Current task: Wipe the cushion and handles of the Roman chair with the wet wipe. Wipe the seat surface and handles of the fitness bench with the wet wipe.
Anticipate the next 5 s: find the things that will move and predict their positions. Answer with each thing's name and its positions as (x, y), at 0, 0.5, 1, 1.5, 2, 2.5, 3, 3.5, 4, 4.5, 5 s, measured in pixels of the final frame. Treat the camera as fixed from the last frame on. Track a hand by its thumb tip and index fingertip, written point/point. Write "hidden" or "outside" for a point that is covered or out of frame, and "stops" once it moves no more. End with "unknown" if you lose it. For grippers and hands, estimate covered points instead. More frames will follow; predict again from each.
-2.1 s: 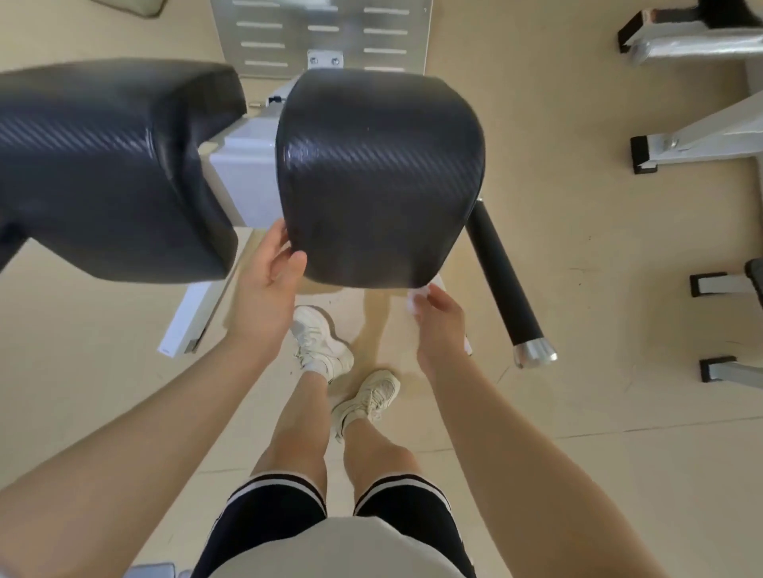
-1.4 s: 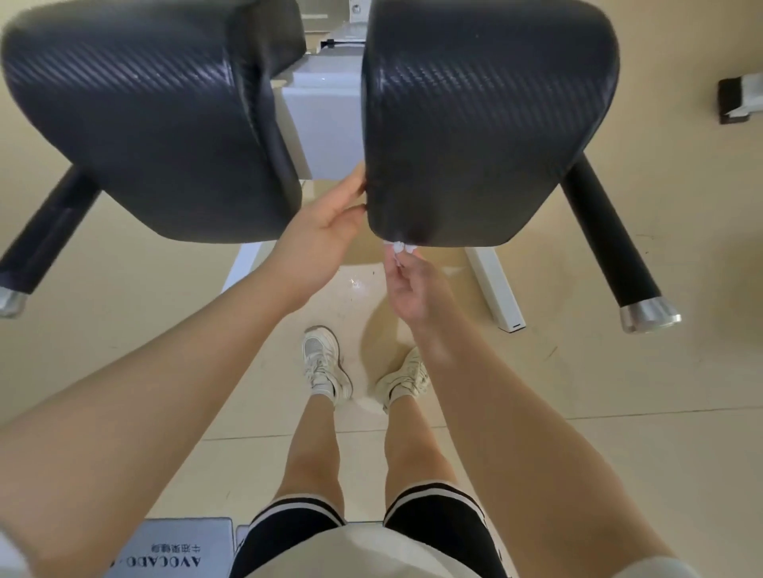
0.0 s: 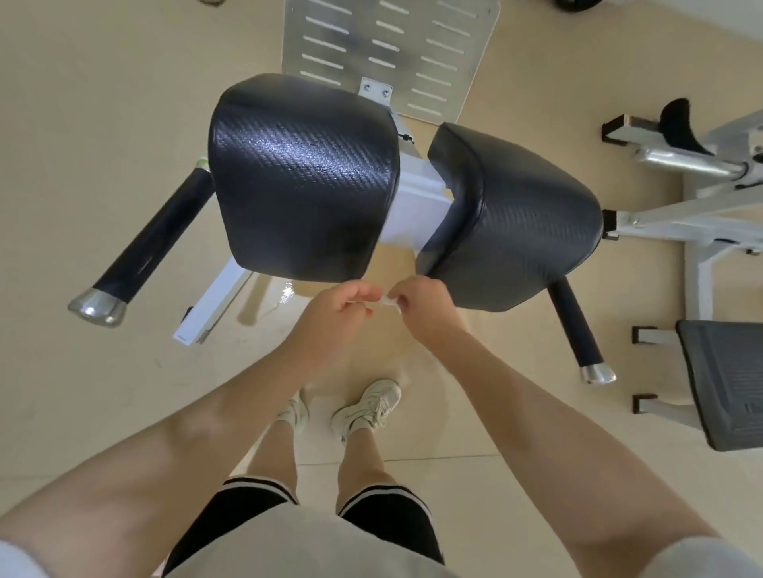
white wet wipe: (386, 301) (553, 306) (640, 311) (553, 260) (574, 269) (576, 358) (560, 295) (605, 362) outside outside outside
left hand: (359, 302)/(386, 287) (561, 307)/(555, 300) (613, 322)/(620, 317) (578, 328)/(566, 302) (560, 335)/(565, 308) (532, 309)/(539, 309) (592, 346)/(560, 300) (595, 343)/(564, 301) outside outside outside
right hand: (402, 294)/(391, 287) (541, 313)/(547, 322) (640, 320)/(639, 308) (563, 263)/(550, 262) (591, 273)/(574, 276) (581, 347)/(560, 355) (548, 285)/(545, 289) (595, 361)/(590, 356) outside outside outside

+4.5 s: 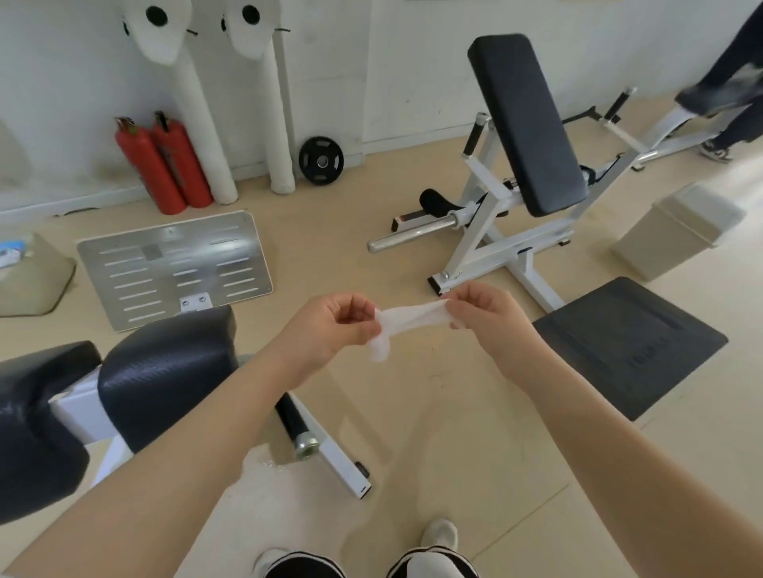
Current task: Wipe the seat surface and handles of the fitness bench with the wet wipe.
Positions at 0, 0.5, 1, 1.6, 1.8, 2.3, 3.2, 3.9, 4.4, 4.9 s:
white wet wipe: (405, 321) (598, 270) (615, 212) (624, 116) (630, 106) (625, 88) (590, 57) (544, 60) (482, 42) (482, 40)
left hand: (379, 327)/(383, 314) (575, 293)/(563, 297) (633, 192)/(626, 181) (639, 101)/(630, 112) (654, 82)/(638, 98) (612, 72)/(615, 79) (589, 47)/(590, 49) (537, 67)/(539, 53) (498, 89)/(483, 59) (496, 88)/(481, 60)
right hand: (446, 305)/(441, 312) (636, 241)/(637, 243) (634, 189)/(634, 187) (630, 104)/(633, 99) (649, 73)/(642, 77) (637, 91)/(644, 90) (597, 60)/(598, 59) (544, 55)/(541, 55) (482, 51)/(476, 40) (484, 49)/(472, 40)

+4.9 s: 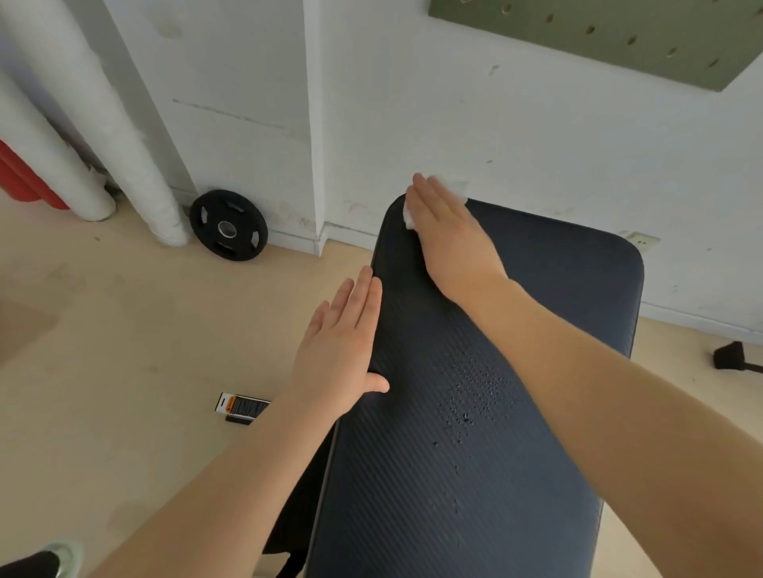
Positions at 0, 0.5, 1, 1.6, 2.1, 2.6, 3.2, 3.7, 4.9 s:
white wet wipe: (435, 199) (465, 216) (495, 247) (563, 237) (581, 247) (591, 297) (606, 352) (538, 388) (488, 370)
left hand: (393, 370)/(374, 266) (391, 371)/(375, 268) (390, 371)/(378, 270) (472, 402)/(440, 286) (474, 400)/(441, 289) (473, 399)/(440, 288) (471, 403)/(442, 287) (420, 483)/(361, 364) (392, 488)/(358, 366)
right hand: (428, 229)/(398, 188) (473, 243)/(448, 206) (496, 280)/(480, 236) (555, 264)/(542, 225) (579, 275)/(555, 238) (590, 329)/(572, 293) (604, 383)/(598, 336) (540, 421)/(518, 382) (454, 417)/(452, 362)

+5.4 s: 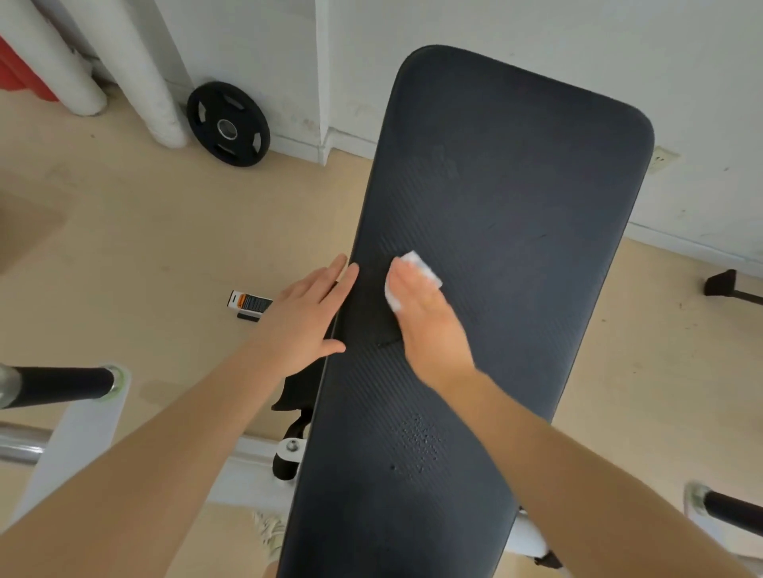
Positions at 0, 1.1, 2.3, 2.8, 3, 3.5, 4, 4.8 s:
white wet wipe: (411, 275) (386, 266) (388, 315) (392, 353) (499, 223) (487, 277) (421, 352) (553, 243)
left hand: (352, 340)/(356, 255) (347, 333)/(320, 271) (356, 363)/(330, 295) (346, 404)/(342, 307) (380, 382)/(363, 284) (379, 406)/(369, 298) (389, 382)/(382, 290) (447, 396)/(396, 323)
right hand: (400, 319)/(399, 278) (390, 299)/(369, 251) (403, 351)/(382, 314) (411, 390)/(379, 351) (485, 268)/(462, 224) (482, 313)/(473, 285) (430, 389)/(402, 350) (544, 279)/(530, 250)

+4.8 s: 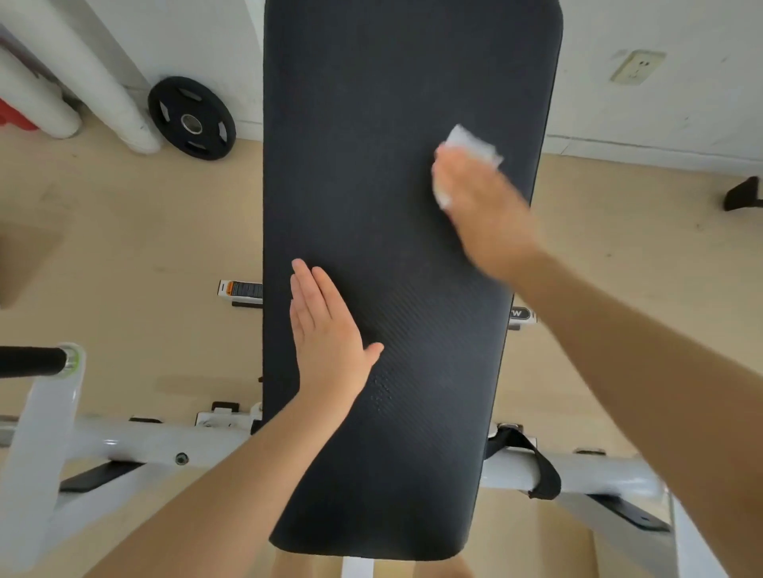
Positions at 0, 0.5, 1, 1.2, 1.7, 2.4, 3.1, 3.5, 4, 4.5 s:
white wet wipe: (467, 155) (479, 246) (475, 311) (495, 237) (449, 365) (393, 325) (315, 290) (286, 379) (278, 409) (332, 393)
left hand: (384, 333)/(312, 263) (409, 349)/(312, 318) (406, 347)/(313, 315) (409, 348)/(313, 315) (394, 357)/(312, 312) (298, 417)/(255, 351) (285, 415)/(258, 347) (252, 401)/(264, 366) (257, 394)/(274, 378) (273, 420)/(277, 377)
right hand: (462, 195)/(449, 170) (477, 272)/(456, 248) (489, 349)/(455, 324) (495, 265)/(475, 247) (457, 404)/(429, 371) (381, 372)/(374, 331) (314, 323)/(301, 274) (304, 404)/(266, 372) (298, 438)/(258, 413) (339, 437)/(303, 404)

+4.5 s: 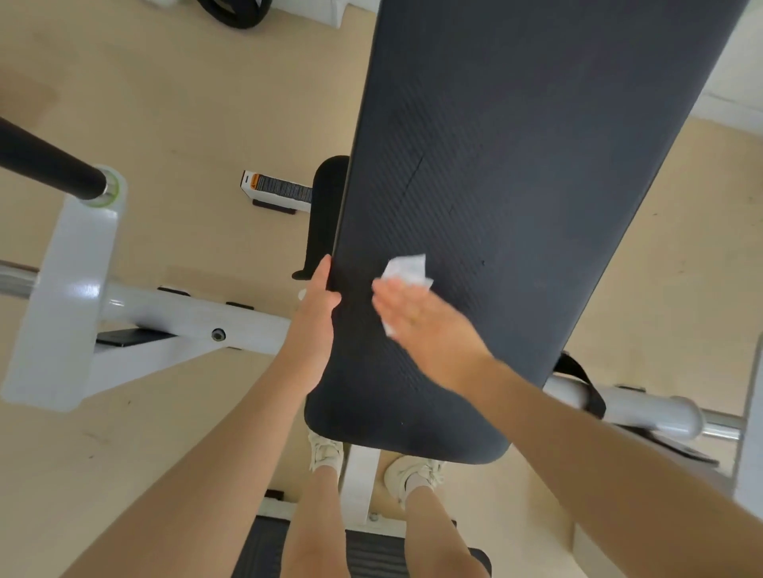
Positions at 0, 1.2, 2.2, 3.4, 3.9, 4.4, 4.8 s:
white wet wipe: (404, 280) (395, 333) (449, 184) (432, 272) (467, 233) (507, 223) (443, 370)
left hand: (345, 295)/(341, 257) (343, 290)/(326, 258) (380, 322)/(359, 265) (387, 329)/(357, 261) (410, 377)/(375, 297) (422, 372)/(383, 287) (431, 370)/(382, 288)
right hand: (404, 329)/(373, 287) (406, 377)/(381, 340) (447, 193)/(442, 185) (449, 320)/(432, 294) (477, 257)/(465, 250) (525, 236)/(509, 227) (455, 412)/(430, 379)

